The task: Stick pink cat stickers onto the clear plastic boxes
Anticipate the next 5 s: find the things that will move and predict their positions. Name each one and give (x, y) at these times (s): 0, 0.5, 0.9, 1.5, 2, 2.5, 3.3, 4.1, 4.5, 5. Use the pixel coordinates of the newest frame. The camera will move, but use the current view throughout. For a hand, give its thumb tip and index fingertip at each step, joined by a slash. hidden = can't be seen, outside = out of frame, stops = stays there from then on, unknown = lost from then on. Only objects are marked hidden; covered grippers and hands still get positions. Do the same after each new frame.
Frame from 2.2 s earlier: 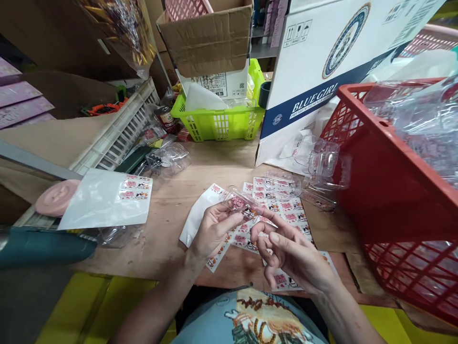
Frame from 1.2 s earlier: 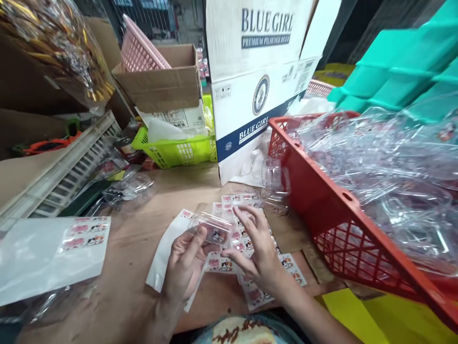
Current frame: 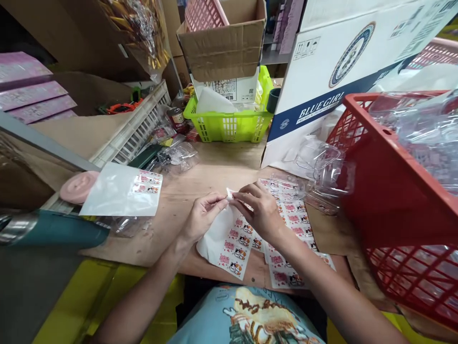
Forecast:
white sheet with a long row of cat stickers: (228, 239) (235, 235) (198, 217) stops
white sheet with a few cat stickers: (123, 191) (123, 191) (123, 191) (123, 191) (121, 191) (158, 210) (192, 203) stops
pink cat sticker: (235, 201) (254, 186) (243, 191) (236, 199) (270, 163) (243, 152) (252, 182) (245, 203) (244, 203) (239, 203)
clear plastic box: hidden hidden hidden hidden (170, 175) (191, 182) (236, 193) (242, 199) (242, 201) (238, 201)
left hand: (230, 202)/(234, 200) (224, 201)/(226, 198) (228, 186)/(247, 191) (231, 204)/(239, 193) (190, 186)/(189, 177) (204, 191)/(205, 193) (239, 197)/(243, 190) (253, 213)/(253, 201) (243, 204)/(246, 204) (243, 201)/(248, 202)
right hand: (233, 200)/(230, 198) (257, 181)/(252, 189) (249, 194)/(244, 187) (250, 188)/(247, 193) (270, 199)/(274, 172) (234, 199)/(248, 160) (281, 235)/(264, 190) (278, 236)/(256, 207) (272, 233)/(254, 207) (274, 222)/(278, 194)

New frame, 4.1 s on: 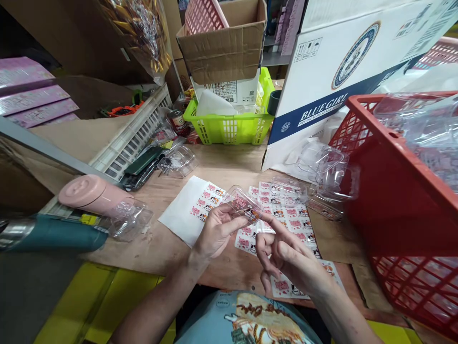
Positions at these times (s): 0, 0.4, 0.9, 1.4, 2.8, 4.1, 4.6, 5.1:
white sheet with a few cat stickers: (190, 210) (190, 210) (190, 210) (183, 206) (222, 224) (217, 225) stops
pink cat sticker: (245, 207) (243, 208) (237, 207) hidden (308, 145) stops
clear plastic box: (242, 204) (240, 206) (235, 206) (312, 153) (309, 152) stops
pink cat sticker: hidden hidden hidden hidden (216, 190) (252, 142) (225, 139) (250, 145)
clear plastic box: (179, 161) (179, 161) (179, 161) (179, 161) (179, 161) (178, 158) (198, 182) (198, 192)
left hand: (252, 220)/(252, 206) (242, 209)/(246, 210) (242, 207)/(248, 207) (225, 213)/(215, 189) (216, 198)/(220, 195) (183, 170)/(176, 154) (182, 177)/(189, 175) (193, 197)/(197, 180)
right hand: (279, 245)/(256, 213) (272, 242)/(254, 213) (275, 230)/(278, 200) (320, 165)/(342, 135) (223, 196)/(222, 193) (255, 183)/(262, 155) (208, 203)/(233, 149) (220, 197)/(251, 148)

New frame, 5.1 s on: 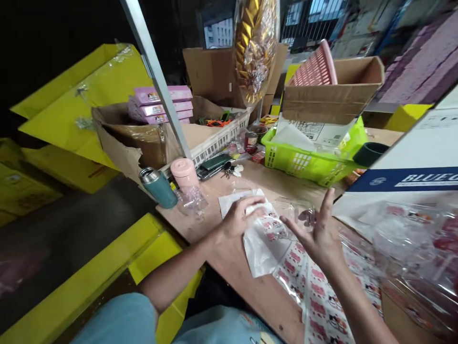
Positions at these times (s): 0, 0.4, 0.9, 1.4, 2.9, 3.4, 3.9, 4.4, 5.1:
pink cat sticker: (331, 185) (285, 178) (317, 189) (289, 178) (216, 239) (223, 237) (226, 235) (229, 233) (235, 232)
clear plastic box: (192, 202) (196, 202) (263, 219) (252, 228) (224, 234) (229, 233) (231, 231) (231, 231) (233, 229)
left hand: (256, 206)/(264, 194) (208, 210)/(205, 196) (265, 217)/(257, 201) (242, 207)/(265, 229) (222, 248)/(225, 237) (227, 244)/(231, 236) (229, 243)/(232, 234) (223, 228)/(230, 231) (230, 227)/(235, 229)
right hand: (280, 217)/(330, 188) (268, 216)/(288, 186) (287, 210)/(320, 192) (269, 247)/(294, 187) (239, 285)/(227, 238) (245, 274)/(235, 235) (244, 269)/(235, 233) (240, 262)/(236, 230) (239, 274)/(251, 234)

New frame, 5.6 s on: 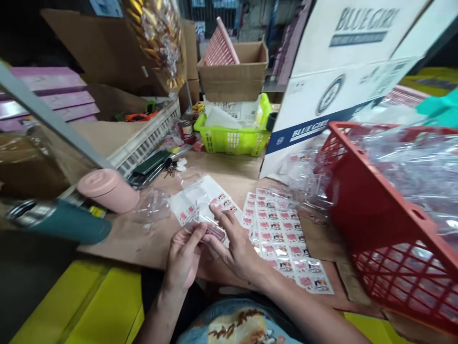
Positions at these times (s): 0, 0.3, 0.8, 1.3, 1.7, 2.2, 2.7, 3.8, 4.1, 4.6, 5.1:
white sheet with a few cat stickers: (219, 203) (219, 203) (219, 203) (213, 217) (216, 221) (215, 224) (209, 225) (204, 199) (205, 197) (205, 197) (216, 201)
clear plastic box: (211, 230) (300, 159) hidden hidden hidden hidden hidden hidden hidden hidden hidden
clear plastic box: (196, 197) (196, 197) (192, 197) (180, 204) hidden hidden hidden hidden hidden hidden hidden
pink cat sticker: hidden hidden hidden hidden hidden hidden (211, 198) (237, 182) (235, 187) (225, 198) (252, 153)
left hand: (206, 225)/(211, 226) (201, 211)/(197, 202) (198, 207)/(201, 199) (182, 216)/(185, 204) (212, 231)/(215, 222) (204, 213)/(201, 198) (199, 218)/(202, 210) (224, 184)/(228, 185) (234, 194)/(238, 196) (224, 210)/(225, 207) (204, 189)/(202, 170)
right hand: (209, 239)/(212, 206) (295, 173)/(309, 148) (240, 203)/(237, 189) (216, 211)/(220, 186) (213, 210)/(214, 183) (210, 202)/(213, 197) (207, 197)/(212, 183) (248, 185)/(246, 187) (240, 191)/(239, 185) (232, 193)/(232, 185) (245, 197)/(254, 164)

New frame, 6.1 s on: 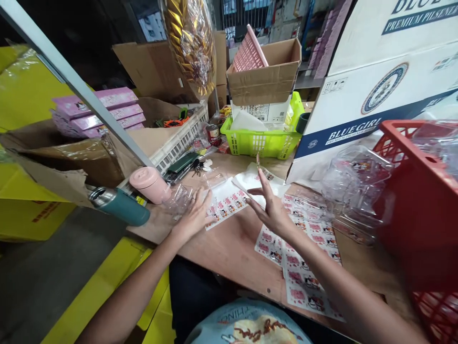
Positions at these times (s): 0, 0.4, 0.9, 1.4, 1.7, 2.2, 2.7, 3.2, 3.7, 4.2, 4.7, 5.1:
clear plastic box: (208, 196) (231, 216) (225, 230) (208, 223) (211, 219) (213, 217) (217, 217) (221, 215) (228, 223) (234, 222) stops
pink cat sticker: (258, 161) (244, 167) (224, 186) (210, 225) (214, 222) (215, 219) (219, 218) (223, 217) (194, 249) (241, 225) (238, 222) (237, 221)
left hand: (214, 217)/(213, 191) (233, 232)/(226, 193) (207, 218)/(215, 217) (215, 228)/(216, 216) (220, 229)/(222, 220) (223, 227)/(224, 218) (224, 225)/(225, 216) (227, 224)/(227, 217) (229, 222)/(234, 219) (236, 226)/(239, 222) stops
right hand: (250, 200)/(262, 170) (234, 236)/(250, 179) (240, 229)/(238, 186) (244, 261)/(223, 223) (247, 250)/(227, 222) (246, 245)/(227, 221) (245, 239)/(229, 221) (242, 247)/(230, 219) (235, 328)/(212, 254) (286, 252)/(254, 229) (277, 240)/(252, 225) (273, 238)/(250, 224)

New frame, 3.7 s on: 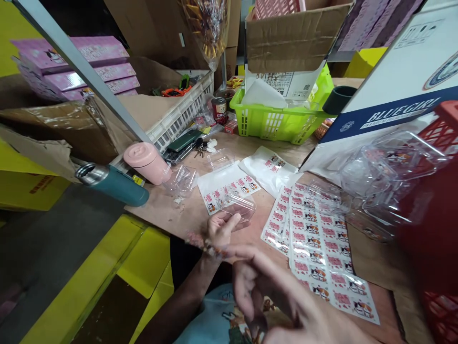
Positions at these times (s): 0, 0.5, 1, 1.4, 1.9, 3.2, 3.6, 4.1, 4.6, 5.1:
white sheet with a long row of cat stickers: (227, 186) (227, 186) (227, 186) (227, 186) (227, 186) (227, 186) (231, 186) (241, 200) (242, 225) (238, 221)
clear plastic box: (237, 211) (245, 211) (247, 212) (246, 211) (245, 209) (354, 174) hidden hidden hidden hidden
pink cat sticker: (204, 246) (257, 217) (250, 212) (249, 210) (249, 210) hidden hidden hidden hidden hidden
left hand: (239, 210)/(243, 206) (248, 216)/(250, 211) (249, 217)/(254, 212) (247, 216)/(253, 212) (247, 216)/(253, 210) (249, 213)/(246, 196) (226, 204)/(227, 199) (240, 225)/(243, 221) (230, 199)/(231, 196) (225, 200)/(228, 198)
right hand: outside/(225, 251) (316, 256)/(272, 223) (299, 238)/(267, 217) (293, 234)/(264, 215) (289, 231)/(263, 214) (335, 190)/(362, 161) (277, 197)/(271, 186) (256, 196)/(255, 194) (245, 187)/(249, 184) (226, 197)/(225, 198)

